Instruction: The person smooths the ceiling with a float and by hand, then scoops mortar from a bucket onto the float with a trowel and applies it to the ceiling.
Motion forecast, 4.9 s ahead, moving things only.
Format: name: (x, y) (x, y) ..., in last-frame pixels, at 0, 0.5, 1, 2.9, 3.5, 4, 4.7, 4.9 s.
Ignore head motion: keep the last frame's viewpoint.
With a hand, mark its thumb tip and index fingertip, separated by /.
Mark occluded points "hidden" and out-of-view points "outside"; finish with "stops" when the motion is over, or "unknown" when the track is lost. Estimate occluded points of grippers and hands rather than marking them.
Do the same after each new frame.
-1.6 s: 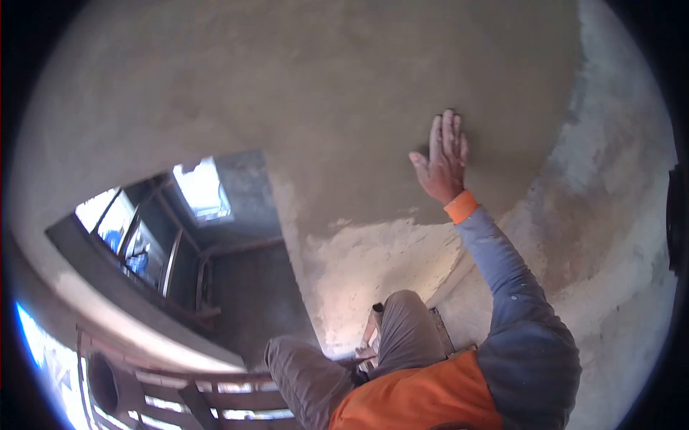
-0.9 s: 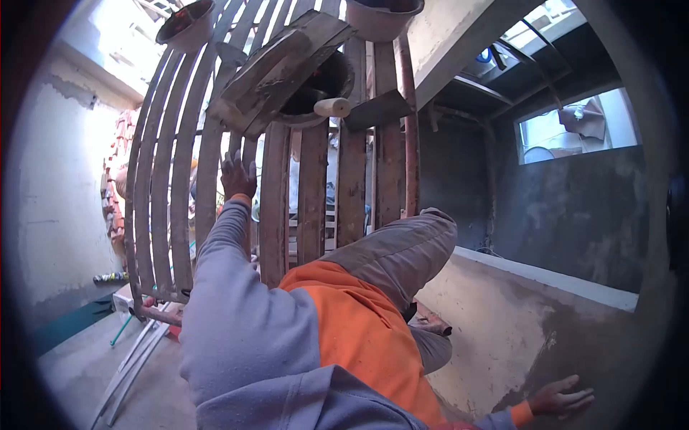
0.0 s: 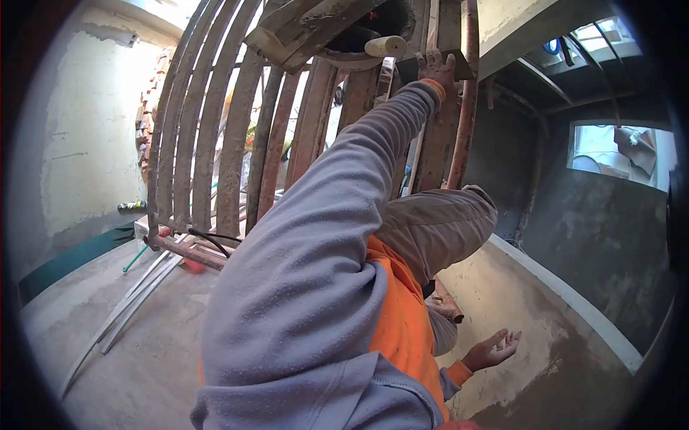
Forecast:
rectangular steel finishing float: (435, 67) (439, 65) (525, 192) hidden hidden outside outside outside
left hand: (459, 85)/(450, 56) (442, 81)/(445, 63) (507, 190)/(514, 182) unknown
right hand: (507, 331)/(518, 333) (508, 326)/(520, 327) (513, 287)/(530, 288) unknown

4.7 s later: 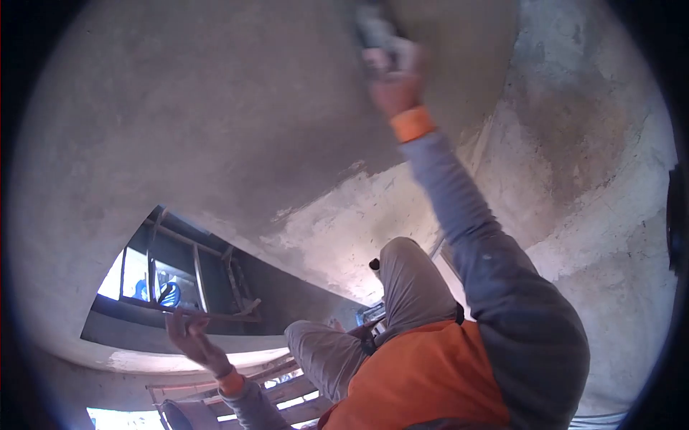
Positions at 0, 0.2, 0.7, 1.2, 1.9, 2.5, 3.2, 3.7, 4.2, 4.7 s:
rectangular steel finishing float: (376, 34) (426, 137) (426, 125) (428, 136) (455, 99) outside (267, 72) (295, 42) outside outside
left hand: (193, 331)/(172, 312) (177, 357)/(165, 344) (182, 364)/(166, 352) (188, 360)/(175, 351) (183, 346)/(162, 332) (167, 327)/(146, 310) (183, 313)/(159, 295) (196, 315)/(169, 297) (211, 309)/(179, 287) (223, 313)/(197, 293)
right hand: (368, 68)/(384, 61) (418, 136)/(424, 136) (419, 122)/(426, 123) (422, 136)/(426, 135) (443, 102)/(448, 107) outside (284, 61)/(278, 43) (315, 57)/(309, 30) unknown

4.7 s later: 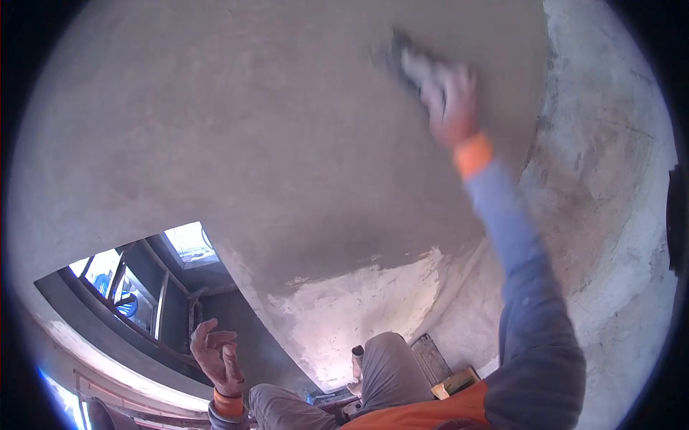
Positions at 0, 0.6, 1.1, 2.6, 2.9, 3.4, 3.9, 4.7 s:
rectangular steel finishing float: (418, 71) (387, 258) (383, 118) (395, 180) (387, 124) (420, 93) (447, 72) (481, 48)
left hand: (229, 351)/(202, 323) (236, 361)/(206, 333) (214, 360)/(186, 333) (217, 376)/(187, 345) (225, 365)/(197, 335) (219, 380)/(196, 357) (231, 377)/(200, 350) (235, 383)/(202, 356)
right hand: (427, 90)/(433, 71) (395, 268)/(395, 256) (381, 146)/(400, 136) (405, 190)/(413, 178) (387, 143)/(400, 131) (417, 105)/(431, 95) (394, 27)/(410, 13) (471, 34)/(482, 34)

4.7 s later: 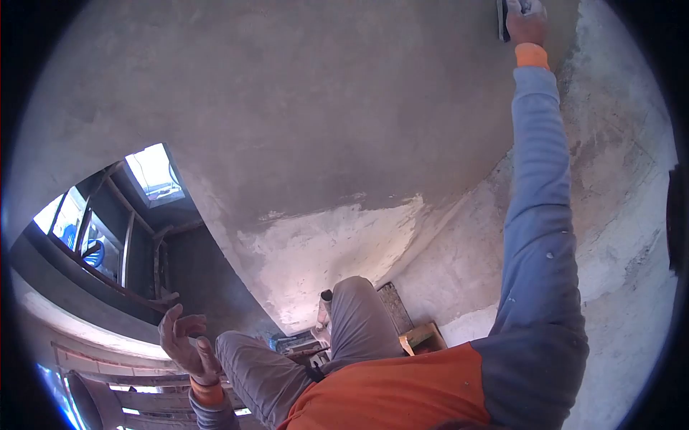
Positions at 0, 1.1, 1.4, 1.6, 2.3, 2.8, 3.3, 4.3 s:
rectangular steel finishing float: (515, 13) (389, 190) (470, 96) (345, 107) (393, 76) (470, 35) (419, 19) (413, 216)
left hand: (204, 343)/(165, 311) (216, 349)/(171, 310) (221, 347)/(175, 305) (272, 310)/(217, 255) (230, 304)/(169, 241) (230, 281)/(179, 221) (297, 258)/(252, 189) (161, 268)/(116, 219)
right hand: outside/(519, 1) (390, 199)/(399, 190) (468, 95)/(470, 103) (354, 116)/(367, 107) (396, 90)/(415, 86) (453, 44)/(465, 47) (403, 32)/(416, 30) (412, 212)/(409, 219)

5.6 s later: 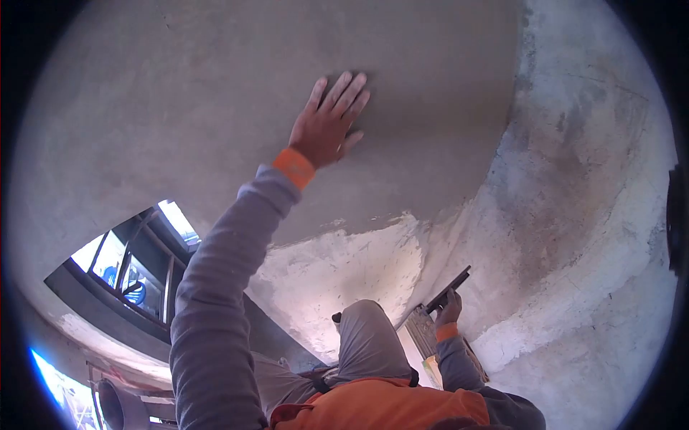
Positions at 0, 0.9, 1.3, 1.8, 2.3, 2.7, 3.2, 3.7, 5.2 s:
rectangular steel finishing float: (448, 289) (380, 278) (307, 294) (284, 309) (303, 301) (318, 301) (316, 302) (322, 298) (243, 321)
left hand: (361, 133)/(368, 93) (213, 331)/(189, 317) (228, 376)/(216, 372) (234, 380)/(227, 379) stops
right hand: (452, 290)/(447, 290) (373, 270)/(357, 269) (314, 287)/(301, 291) (292, 300)/(279, 306) (313, 296)/(297, 298) (330, 295)/(312, 297) (320, 296)/(311, 301) (327, 300)/(318, 300) (242, 312)/(239, 319)

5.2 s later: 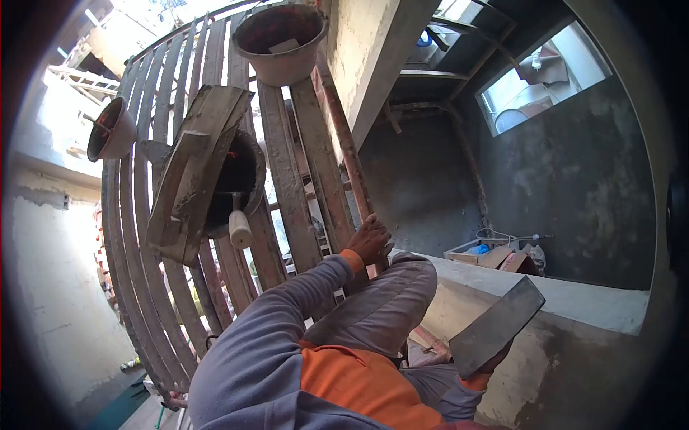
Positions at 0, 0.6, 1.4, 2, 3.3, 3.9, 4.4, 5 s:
rectangular steel finishing float: (496, 327) (492, 335) (496, 340) (348, 262) hidden hidden hidden hidden
small pinkish bucket with wire handle: (112, 131) (112, 131) (112, 131) (112, 131) (112, 131) (112, 131) (112, 138) (161, 65)
left hand: (392, 246)/(386, 239) (391, 247)/(386, 241) (380, 274)/(384, 260) (187, 184)/(170, 167) (147, 195)/(131, 196) (144, 202)/(129, 202) (143, 198)/(128, 199) (146, 193)/(132, 198)
right hand: (509, 332)/(498, 317) (510, 340)/(498, 324) (500, 349)/(499, 329) (352, 261)/(355, 252) (256, 141)/(275, 133) (83, 127)/(94, 101) (69, 127)/(74, 129) unknown

